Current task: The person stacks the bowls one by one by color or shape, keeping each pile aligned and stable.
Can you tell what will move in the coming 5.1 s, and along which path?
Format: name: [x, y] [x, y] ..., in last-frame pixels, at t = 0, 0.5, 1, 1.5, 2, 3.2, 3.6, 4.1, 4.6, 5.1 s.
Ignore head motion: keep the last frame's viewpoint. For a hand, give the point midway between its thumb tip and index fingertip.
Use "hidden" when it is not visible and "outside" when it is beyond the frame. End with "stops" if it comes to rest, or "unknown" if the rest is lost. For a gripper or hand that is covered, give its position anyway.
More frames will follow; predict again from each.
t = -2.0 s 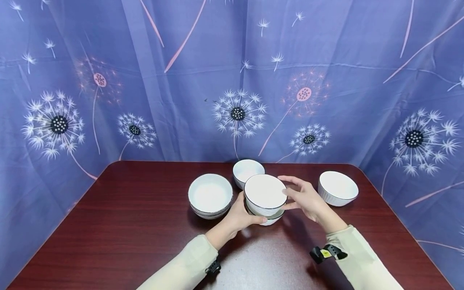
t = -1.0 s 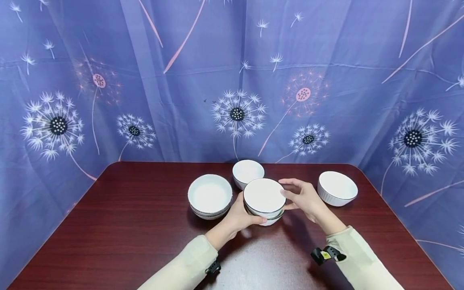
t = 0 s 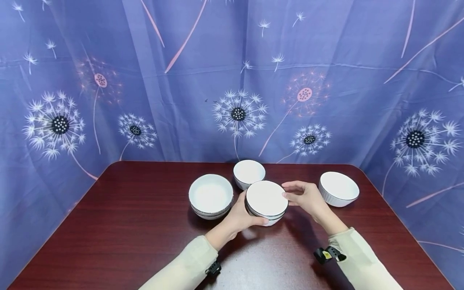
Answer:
white ribbed bowl with dark rim: [339, 189] [339, 189] [339, 189] [339, 189] [339, 189] [337, 189] [335, 186] [326, 180] [317, 176] [308, 175]
right hand: [286, 190] [290, 190] [312, 182] [343, 178] [367, 184] [358, 193] [356, 191] [346, 182] [337, 176] [326, 173]

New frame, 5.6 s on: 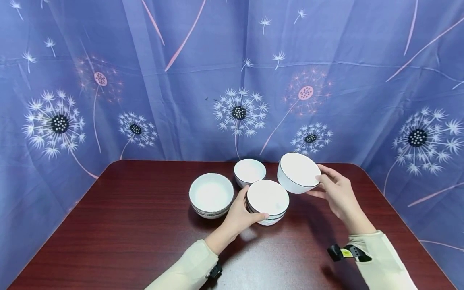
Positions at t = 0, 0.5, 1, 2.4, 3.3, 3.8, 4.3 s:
white ribbed bowl with dark rim: [299, 173] [288, 176] [280, 180] [267, 192] [267, 193] stops
right hand: [317, 170] [307, 171] [300, 175] [286, 182] [286, 184] [285, 186] [286, 190]

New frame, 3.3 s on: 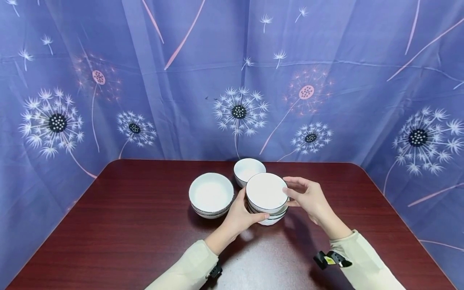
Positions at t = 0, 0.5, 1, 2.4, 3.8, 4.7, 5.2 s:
right hand: [286, 184] [285, 186] [286, 190] [290, 176] [278, 158] [266, 168] [265, 167]

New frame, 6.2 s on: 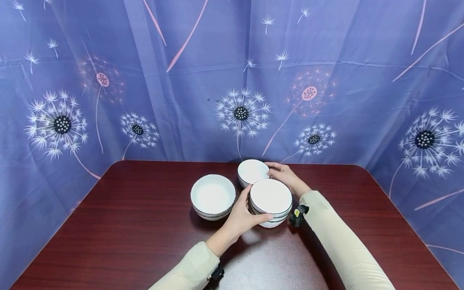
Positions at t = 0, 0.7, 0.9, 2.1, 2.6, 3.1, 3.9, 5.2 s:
white ribbed bowl with dark rim: [253, 172] [264, 169] [267, 168] [277, 163] [279, 161] [279, 161] [275, 172] [273, 186]
right hand: [269, 169] [279, 165] [282, 164] [293, 157] [296, 155] [296, 154] [292, 163] [289, 175]

